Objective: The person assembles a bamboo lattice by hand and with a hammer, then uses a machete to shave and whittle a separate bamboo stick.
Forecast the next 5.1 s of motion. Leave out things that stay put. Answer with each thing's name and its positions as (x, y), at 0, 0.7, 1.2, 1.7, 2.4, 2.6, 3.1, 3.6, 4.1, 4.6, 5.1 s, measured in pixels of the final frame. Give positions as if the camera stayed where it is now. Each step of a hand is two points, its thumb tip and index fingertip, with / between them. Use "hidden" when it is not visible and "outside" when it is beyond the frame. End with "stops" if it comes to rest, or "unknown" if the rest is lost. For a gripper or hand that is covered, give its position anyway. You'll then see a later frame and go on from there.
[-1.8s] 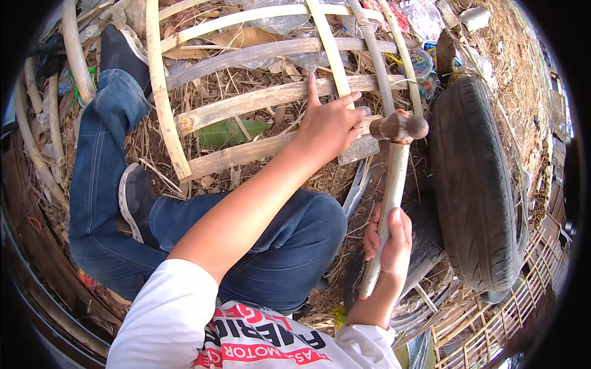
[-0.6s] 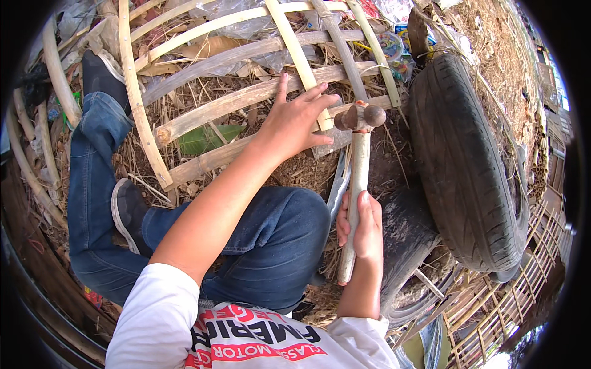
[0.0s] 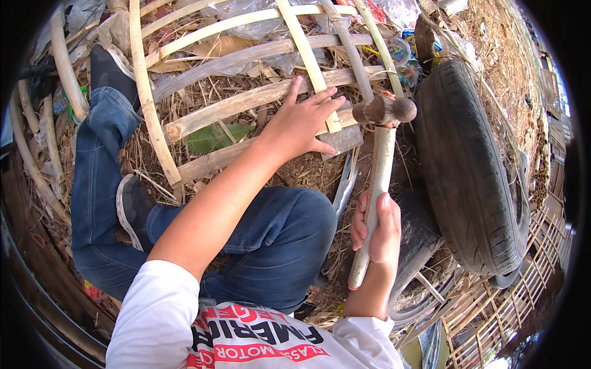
ball-peen hammer with pale handle: (380, 173) (359, 173) (360, 175) (361, 178) (362, 175) (373, 178) (379, 184) (359, 175) (356, 168) (381, 174) (387, 179)
right hand: (387, 189)/(358, 206) (369, 183)/(347, 202) (366, 184)/(346, 205) (365, 185)/(346, 207) (366, 189)/(348, 211) (380, 194)/(356, 214) (382, 197)/(358, 216) (368, 185)/(350, 205) (362, 178)/(349, 201) (385, 186)/(360, 207) (387, 194)/(360, 215)

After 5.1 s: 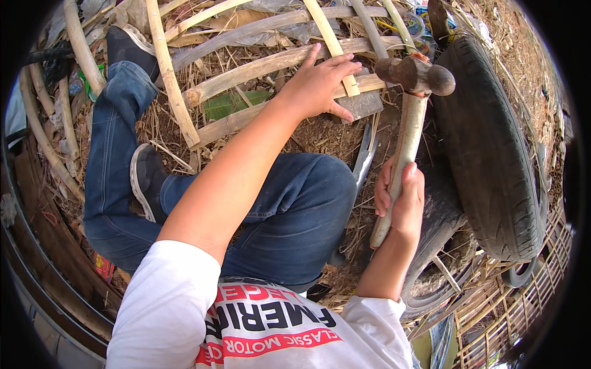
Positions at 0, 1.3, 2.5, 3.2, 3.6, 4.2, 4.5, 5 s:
ball-peen hammer with pale handle: (407, 140) (407, 146) (397, 141) (378, 135) (362, 139) (388, 136) (384, 132) (394, 143)
right hand: (408, 154)/(381, 179) (406, 159)/(380, 185) (406, 149)/(380, 174) (388, 145)/(370, 170) (372, 147)/(360, 174) (389, 145)/(371, 173) (389, 138)/(371, 166) (397, 150)/(377, 173)

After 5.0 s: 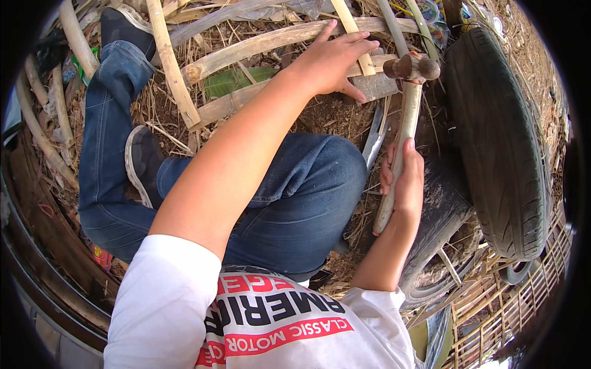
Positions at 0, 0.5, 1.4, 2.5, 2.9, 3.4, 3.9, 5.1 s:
ball-peen hammer with pale handle: (407, 127) (401, 186) (384, 206) (390, 195) (393, 181) (399, 141) (397, 145) (397, 145)
bamboo lattice panel: (291, 23) (280, 7) outside (283, 13) (289, 12) (284, 7) outside (293, 3)
left hand: (359, 100)/(375, 46) (330, 75)/(322, 45) unknown
right hand: (410, 135)/(388, 158) (397, 195)/(377, 211) (379, 213)/(365, 227) (383, 200)/(373, 213) (388, 181)/(376, 194) (390, 149)/(394, 157) (362, 153)/(389, 148) (345, 97)/(399, 79)

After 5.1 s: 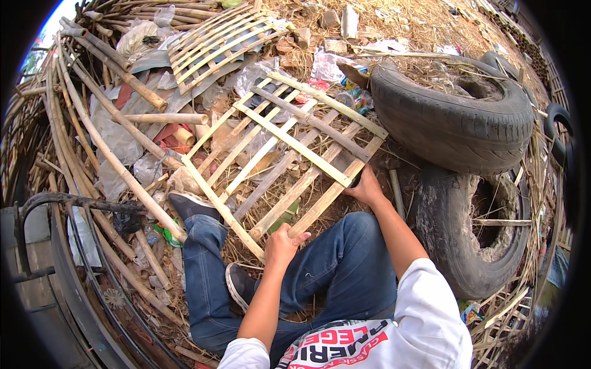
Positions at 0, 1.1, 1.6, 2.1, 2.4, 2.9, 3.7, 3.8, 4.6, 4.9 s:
gray stone block: (343, 167) (329, 178) stops
flat pale bamboo strip: hidden hidden hidden hidden hidden hidden (550, 212) (550, 212) (537, 147) (546, 170)
left hand: (311, 233)/(288, 234) (311, 217)/(295, 227) (322, 200)/(308, 210) (322, 205)/(305, 214) (324, 206)/(304, 210) (303, 231)/(274, 216) (186, 252)/(173, 261) (194, 237)/(179, 246) (203, 226)/(181, 235) (197, 245)/(176, 252)
right hand: (342, 190)/(361, 155) (337, 201)/(347, 164) (337, 186)/(346, 157) (339, 194)/(350, 166) (339, 202)/(353, 170) (342, 205)/(361, 175) (515, 225)/(524, 221) (522, 218)/(528, 217) (526, 180)/(529, 186) (536, 198)/(535, 204)

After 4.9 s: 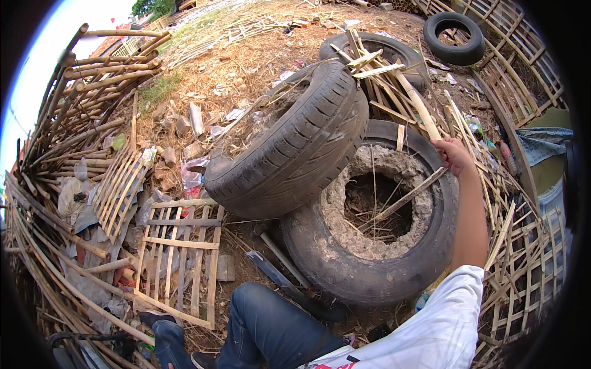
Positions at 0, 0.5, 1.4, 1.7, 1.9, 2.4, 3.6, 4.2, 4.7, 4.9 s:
flat pale bamboo strip: (417, 105) (338, 272) (259, 342) (239, 354) (223, 356) (189, 356) (163, 352) (156, 344) stops
left hand: (173, 347)/(163, 357) (186, 337)/(171, 334) (287, 325)/(291, 328) (266, 332)/(277, 340) (252, 342)/(264, 345) (219, 352)/(237, 352) (198, 354)/(224, 344) (180, 341)/(203, 338) (183, 343)/(208, 343) (182, 346)/(210, 335)
right hand: (432, 141)/(437, 147) (323, 329)/(333, 331) outside outside outside outside (268, 341)/(261, 360) (225, 365)/(235, 368) (223, 365)/(230, 359) outside/(223, 367)

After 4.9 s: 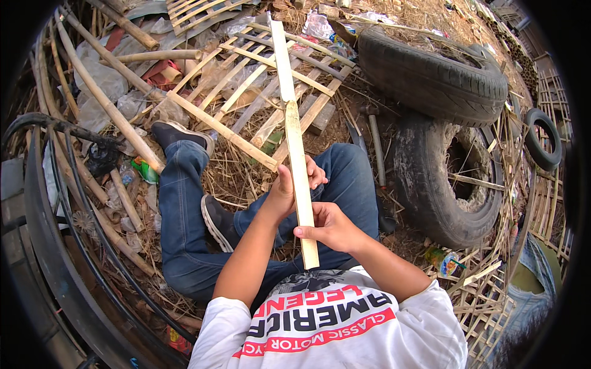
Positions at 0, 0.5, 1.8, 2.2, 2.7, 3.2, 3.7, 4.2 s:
flat pale bamboo strip: (295, 140) (290, 135) (316, 106) (345, 117) (407, 124) (417, 134) (436, 148) (380, 133)
machete with black handle: (357, 141) (357, 141) (357, 163) (299, 176) (369, 125) (394, 126) (409, 129) (391, 116)
left hand: (274, 168)/(312, 171) (301, 203)/(306, 203) (316, 218)/(300, 211) (335, 230)/(317, 219) (369, 224)/(353, 214) (369, 207)/(355, 204) (374, 218)/(360, 210) (360, 220)/(342, 215)
right hand: (295, 229)/(295, 224) (350, 204)/(353, 209) (394, 234)/(400, 218) (382, 196)/(379, 172) (436, 189)/(444, 168) (444, 189)/(456, 177) (460, 196)/(470, 186) (434, 194)/(447, 180)

